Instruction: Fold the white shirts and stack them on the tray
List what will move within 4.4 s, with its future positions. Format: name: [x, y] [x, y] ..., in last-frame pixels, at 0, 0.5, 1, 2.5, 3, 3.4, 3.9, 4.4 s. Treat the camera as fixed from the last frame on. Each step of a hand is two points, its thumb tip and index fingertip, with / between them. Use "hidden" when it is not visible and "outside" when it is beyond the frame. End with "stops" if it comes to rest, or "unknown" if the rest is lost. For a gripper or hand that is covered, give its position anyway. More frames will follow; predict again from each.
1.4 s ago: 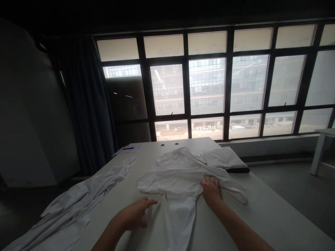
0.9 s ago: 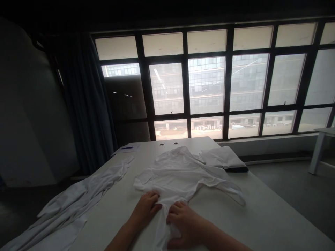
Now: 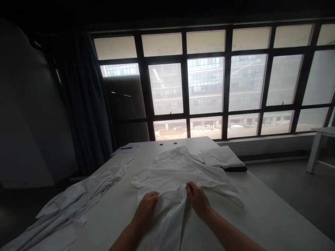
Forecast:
white long-sleeved shirt: [175, 181] [175, 183] [174, 184] [175, 195] [169, 189] [169, 189] [167, 193] [168, 196]
left hand: [158, 198]/[163, 202] [158, 197]/[163, 196] [154, 248]/[162, 200] [144, 218]/[141, 200] [146, 200]/[142, 190] [172, 221]/[174, 200] [132, 214]/[133, 199] outside/[130, 217]
right hand: [188, 187]/[186, 190] [185, 190]/[189, 203] [178, 230]/[176, 201] [216, 196]/[220, 192] [203, 186]/[205, 178] [178, 211]/[176, 196] [204, 198]/[205, 185] [218, 236]/[213, 213]

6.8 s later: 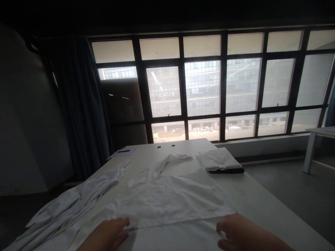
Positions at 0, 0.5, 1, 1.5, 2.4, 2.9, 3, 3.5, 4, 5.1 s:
white long-sleeved shirt: [173, 213] [172, 209] [172, 214] [177, 213] [170, 215] [169, 215] [170, 216] [173, 218] [176, 216] [167, 218]
left hand: [134, 229]/[137, 222] [164, 204]/[164, 191] [137, 223]/[137, 205] [181, 213]/[180, 196] [133, 202]/[130, 191] unknown
right hand: [220, 241]/[218, 235] [189, 194]/[188, 184] [211, 211]/[208, 196] [179, 204]/[176, 193] [178, 199]/[179, 186] [185, 192]/[189, 181] [196, 189]/[200, 179] [205, 188]/[209, 179] [205, 188]/[209, 179] [166, 215]/[169, 197]

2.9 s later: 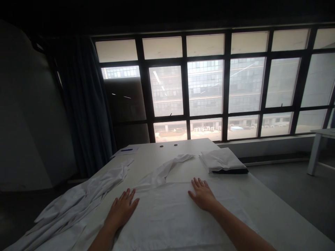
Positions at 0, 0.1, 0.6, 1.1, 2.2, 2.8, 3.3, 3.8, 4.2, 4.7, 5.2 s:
white long-sleeved shirt: [174, 215] [175, 215] [177, 217] [181, 215] [172, 217] [181, 216] [182, 214] [181, 216] stops
right hand: [190, 192]/[193, 181] [201, 189]/[205, 180] [209, 189]/[214, 179] [210, 188]/[213, 179] [172, 215]/[174, 197] [212, 195]/[213, 185] [212, 195]/[212, 185] unknown

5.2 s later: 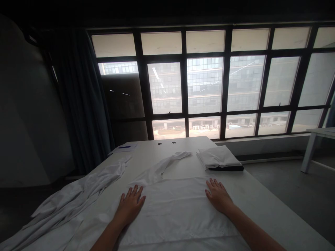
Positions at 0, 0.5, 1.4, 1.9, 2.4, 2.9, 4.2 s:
right hand: [207, 191]/[207, 182] [207, 191]/[207, 182] [207, 191]/[207, 182] [207, 191]/[207, 182] [207, 191]/[207, 182] [210, 189]/[215, 180] [211, 189]/[214, 179]

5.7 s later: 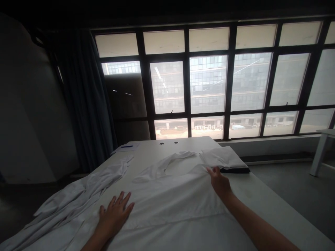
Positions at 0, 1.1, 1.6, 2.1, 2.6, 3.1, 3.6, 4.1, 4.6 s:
white long-sleeved shirt: [175, 206] [174, 201] [175, 197] [176, 194] [175, 194] [174, 193] [175, 192] [174, 194] [173, 196]
left hand: [131, 205]/[129, 193] [135, 230]/[135, 210] [141, 201]/[141, 189] [160, 215]/[164, 198] [150, 223]/[154, 203] unknown
right hand: [215, 176]/[208, 168] [218, 211]/[219, 197] [208, 189]/[210, 179] [195, 201]/[193, 188] [201, 209]/[200, 193] [213, 192]/[209, 186] outside unknown

